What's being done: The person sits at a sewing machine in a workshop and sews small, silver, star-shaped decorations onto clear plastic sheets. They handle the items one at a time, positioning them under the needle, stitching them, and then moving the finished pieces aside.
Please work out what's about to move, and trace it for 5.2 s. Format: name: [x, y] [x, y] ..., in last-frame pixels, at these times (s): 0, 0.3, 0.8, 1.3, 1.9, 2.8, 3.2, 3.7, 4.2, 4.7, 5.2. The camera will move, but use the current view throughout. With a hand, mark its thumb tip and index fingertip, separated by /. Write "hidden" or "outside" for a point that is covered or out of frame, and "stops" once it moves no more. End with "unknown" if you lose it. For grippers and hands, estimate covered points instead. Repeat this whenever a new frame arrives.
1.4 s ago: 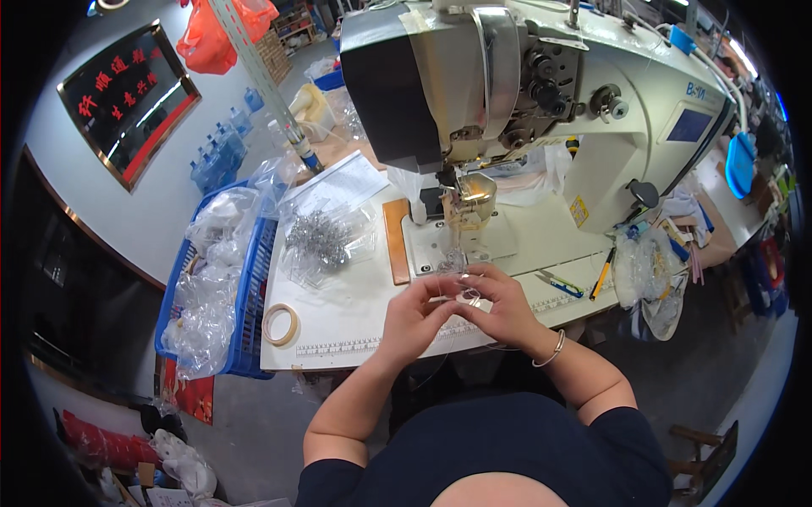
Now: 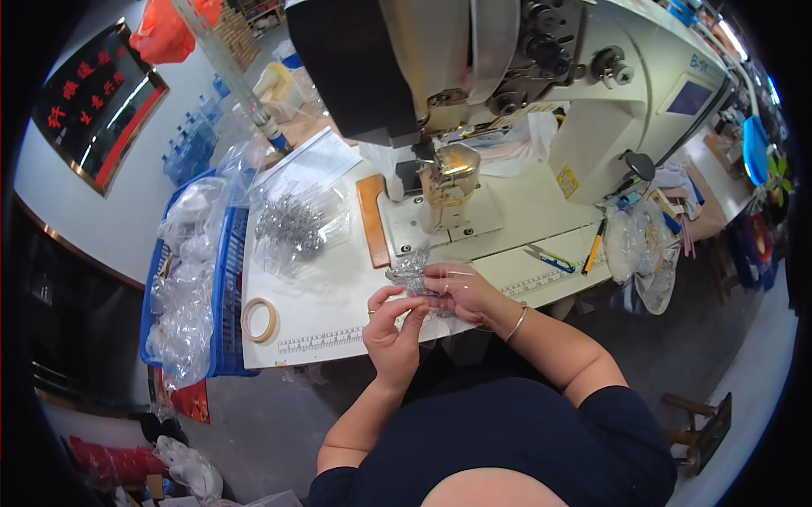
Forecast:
silver decoration with clear plastic sheet: [416, 279] [417, 281] [418, 285] [421, 286] [423, 286] [429, 290] [433, 291] [431, 293] [437, 300] [440, 303] [441, 305]
left hand: [419, 304]/[416, 299] [406, 288]/[403, 286] [401, 286]/[398, 284] [406, 288]/[398, 286] [408, 289]/[400, 286] [411, 285]/[397, 272] [422, 293]/[422, 285] [419, 294]/[420, 291] [429, 300]/[431, 298] [431, 306]/[432, 303] [430, 309]/[430, 306]
right hand: [426, 282]/[417, 279] [428, 287]/[420, 279] [432, 294]/[427, 285] [433, 291]/[426, 284] [433, 291]/[428, 285] [431, 288]/[433, 289] [432, 291]/[436, 293] [435, 301]/[432, 289] [451, 277]/[447, 262] [452, 279]/[449, 269] [454, 283]/[453, 271]

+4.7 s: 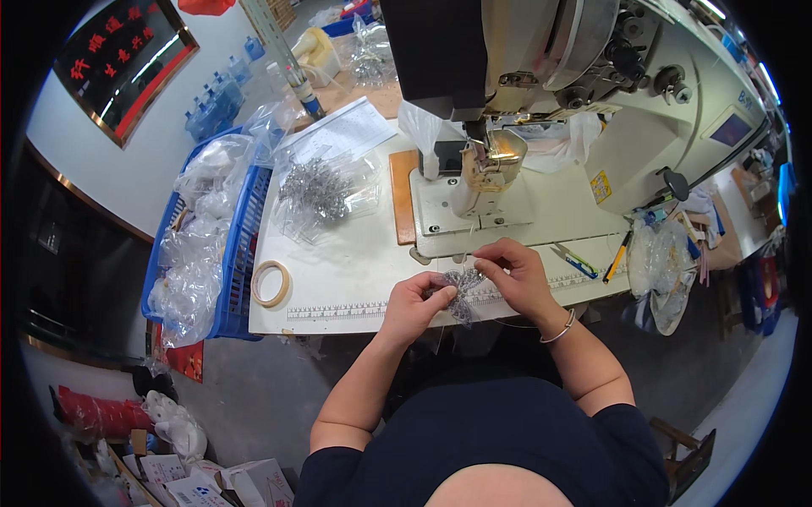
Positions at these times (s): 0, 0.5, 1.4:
right hand: [479, 266]/[476, 255] [480, 270]/[480, 258] [494, 269]/[509, 225]

